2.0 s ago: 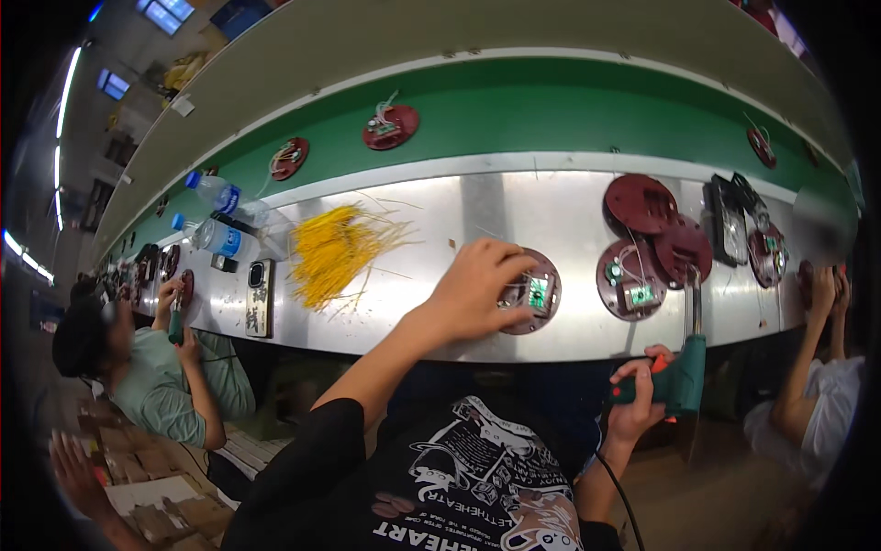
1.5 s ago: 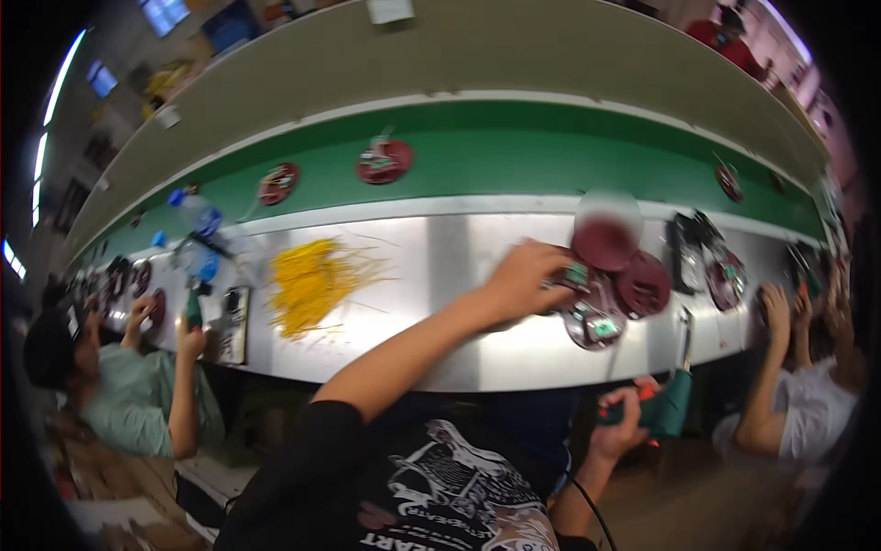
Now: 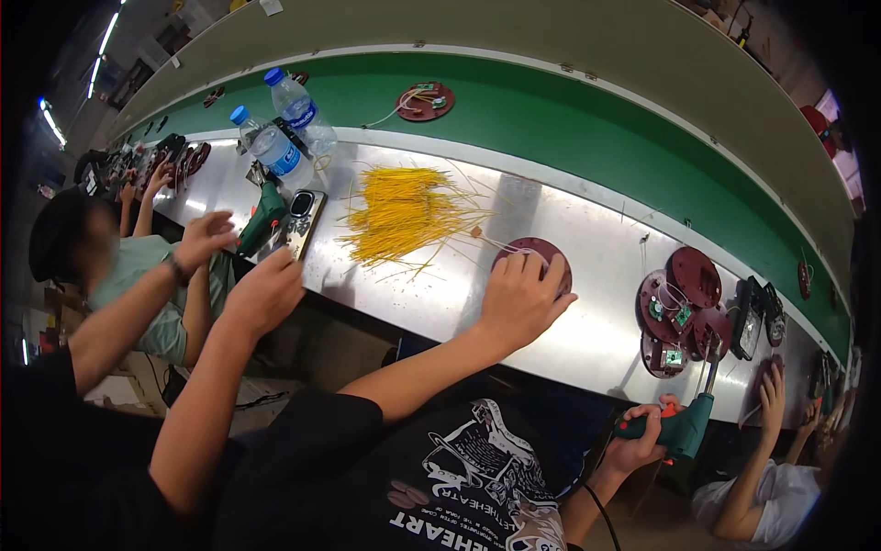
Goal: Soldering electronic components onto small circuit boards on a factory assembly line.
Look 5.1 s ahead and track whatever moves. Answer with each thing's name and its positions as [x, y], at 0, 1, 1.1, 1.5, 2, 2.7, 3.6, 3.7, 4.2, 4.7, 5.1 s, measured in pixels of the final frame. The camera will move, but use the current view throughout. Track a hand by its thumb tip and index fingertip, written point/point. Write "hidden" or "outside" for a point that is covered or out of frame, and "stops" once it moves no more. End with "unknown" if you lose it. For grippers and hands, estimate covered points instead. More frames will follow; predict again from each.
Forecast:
green soldering gun: [691, 424] [689, 405] [689, 406] [688, 400] [688, 406] [614, 396] [627, 378] [632, 379] [636, 387] [635, 387] [618, 393]
left hand: [566, 296]/[560, 261] [407, 212]/[405, 211] [405, 209]/[404, 206] [400, 199]/[404, 195] [422, 206]/[426, 201] [531, 291]/[537, 284] [529, 292]/[538, 282] [530, 292]/[537, 284] [529, 294]/[537, 285] [522, 273]/[529, 259] [520, 284]/[533, 276]
right hand: [655, 410]/[672, 399] [655, 393]/[674, 380] [652, 393]/[671, 379] [647, 390]/[667, 375] [645, 394]/[666, 377] [584, 404]/[591, 380] [597, 393]/[603, 363] [601, 392]/[607, 362] [606, 396]/[616, 367] [603, 396]/[616, 368] [586, 400]/[599, 373]

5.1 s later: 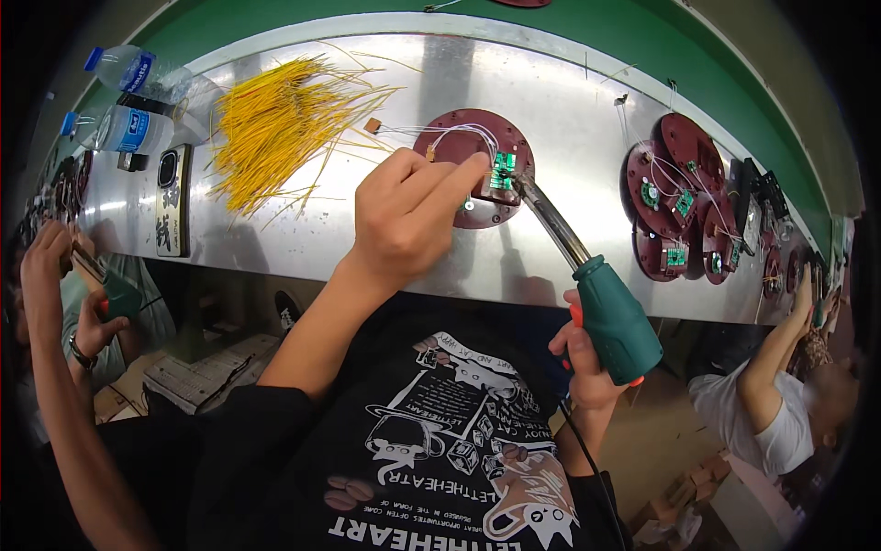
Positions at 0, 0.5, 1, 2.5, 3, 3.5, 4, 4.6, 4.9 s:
green soldering gun: [615, 320] [611, 309] [619, 300] [677, 347] [687, 361] [696, 351] [658, 320] [664, 336] [665, 343]
maroon disc with circuit boards: [474, 169] [474, 169] [474, 169] outside [646, 16] stops
maroon disc with circuit boards: [523, 3] [523, 3] [523, 3] [523, 3] [617, 21] [541, 189] [523, 182] stops
left hand: [453, 183]/[470, 168] [461, 187]/[474, 175] [465, 186]/[479, 173] outside outside [527, 167]/[542, 153] [255, 136]/[253, 135] [259, 109]/[260, 104] [270, 116]/[268, 114]
right hand: [573, 332]/[586, 291] [571, 326]/[579, 284] [576, 322]/[586, 278] [652, 343]/[661, 312] [667, 358]/[677, 332] [673, 347]/[679, 322] [633, 326]/[643, 296] [638, 337]/[643, 314] [640, 344]/[647, 320]

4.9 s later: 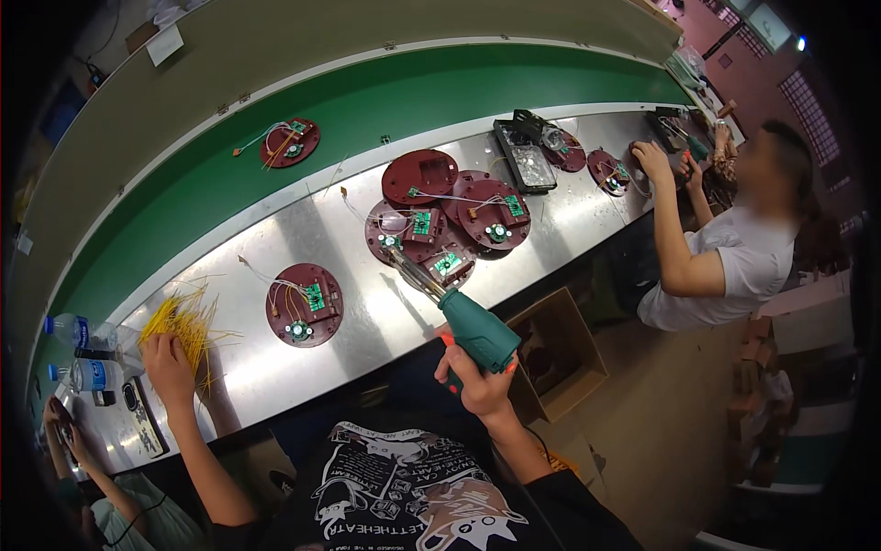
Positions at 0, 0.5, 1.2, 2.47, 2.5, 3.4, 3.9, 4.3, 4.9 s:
green soldering gun: [478, 331] [470, 332] [432, 353] [453, 353] [456, 350] [579, 337] [563, 331] [543, 329] [514, 326]
maroon disc with circuit boards: [420, 178] [420, 178] [420, 178] [420, 178] [420, 178] [426, 178] [400, 129] [306, 281] [318, 306]
left hand: [171, 340]/[169, 338] [148, 343]/[148, 340] [300, 312]/[297, 307] [225, 329]/[213, 314] [218, 327]/[203, 310] [455, 193]/[431, 179] [387, 112]/[392, 116] [300, 237]/[309, 226] [312, 310]/[306, 280]
right hand: [450, 348]/[446, 327] [443, 356]/[438, 329] [409, 377]/[405, 350] [423, 371]/[420, 347] [427, 367]/[423, 343] [555, 341]/[542, 323] [540, 338]/[524, 323] [519, 336]/[503, 321] [489, 335]/[478, 315]

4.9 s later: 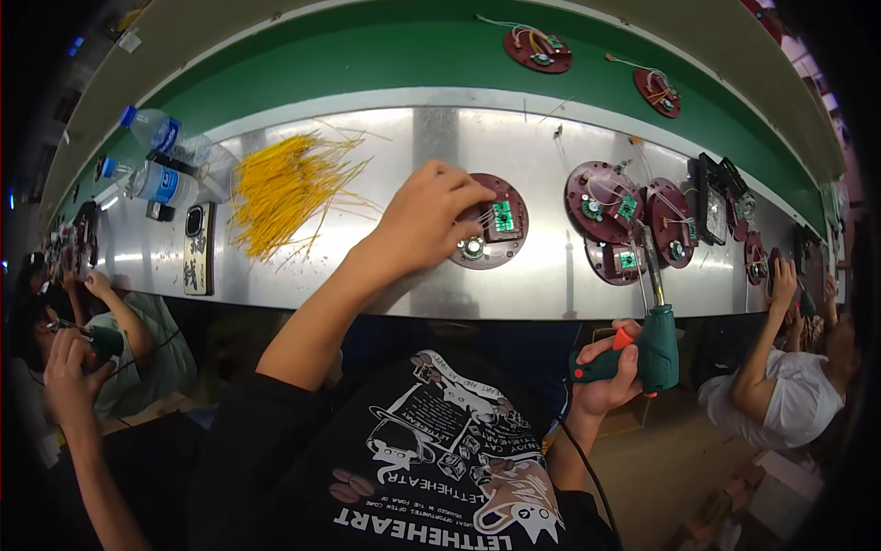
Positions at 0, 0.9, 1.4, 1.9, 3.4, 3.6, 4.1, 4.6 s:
green soldering gun: [658, 349] [650, 337] [646, 324] [641, 322] [581, 336] [581, 332] [590, 330] [592, 341]
left hand: [477, 224]/[487, 190] [434, 215]/[448, 195] [291, 187]/[290, 183] [295, 187]/[292, 183] [458, 231]/[459, 224] stops
right hand: [637, 344]/[630, 318] [627, 334]/[614, 309] [622, 326]/[613, 299] [614, 326]/[607, 299] [545, 351]/[551, 315] [544, 347]/[552, 313] [548, 349]/[555, 318] [555, 351]/[558, 323]

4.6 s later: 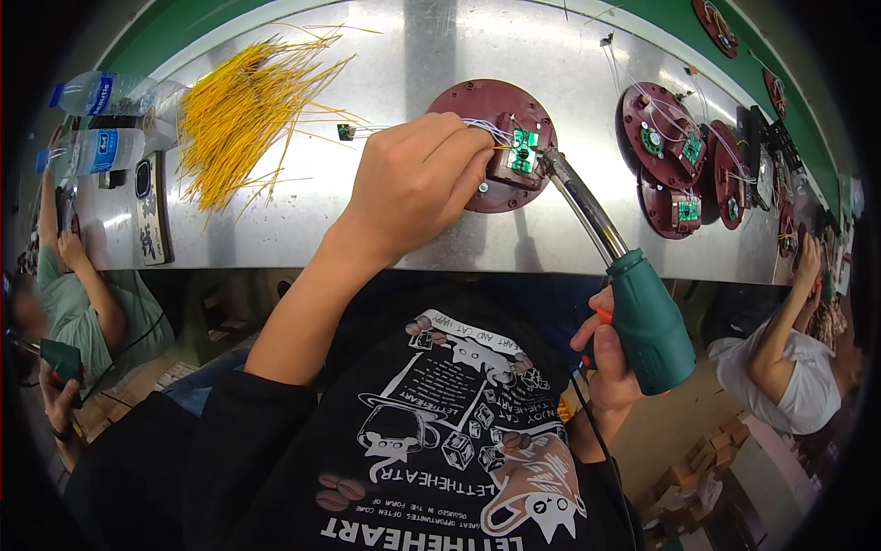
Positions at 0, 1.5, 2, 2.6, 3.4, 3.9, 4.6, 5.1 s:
green soldering gun: [650, 321] [647, 302] [664, 314] [663, 299] [716, 366] [709, 365] [690, 342] [670, 332]
maroon disc with circuit boards: [663, 135] [663, 135] [663, 135] [663, 135] [663, 135] [651, 129] [516, 161] [523, 159]
maroon disc with circuit boards: [490, 146] [490, 146] [490, 146] [494, 145] outside stops
right hand: [604, 328]/[609, 292] [600, 319]/[610, 273] [611, 323]/[622, 275] [627, 310]/[635, 269] [697, 354]/[696, 333] [689, 358]/[688, 336] [658, 339]/[655, 308] [636, 334]/[633, 296]

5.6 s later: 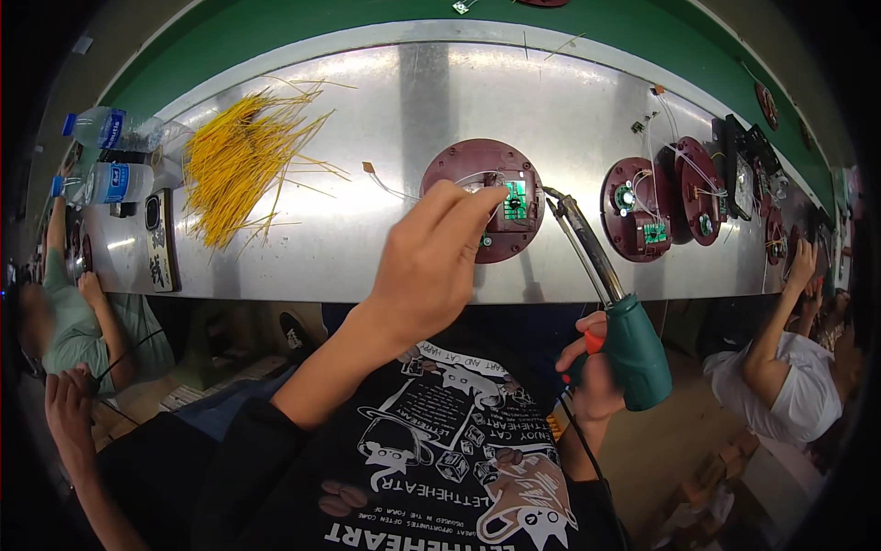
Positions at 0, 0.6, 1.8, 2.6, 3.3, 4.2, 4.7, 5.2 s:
green soldering gun: [636, 353] [629, 343] [648, 339] [648, 322] [625, 340] stops
thin yellow wire: hidden hidden hidden [336, 161] [491, 203] [502, 200] stops
left hand: [485, 211]/[492, 192] [483, 214]/[485, 207] [481, 219]/[487, 207] [318, 164]/[320, 156] [453, 202]/[459, 189] [482, 217]/[489, 205] stops
right hand: [594, 358]/[591, 318] [586, 354]/[585, 310] [605, 351]/[605, 310] [616, 332]/[615, 298] [583, 351]/[596, 305] [578, 355]/[586, 317] stops

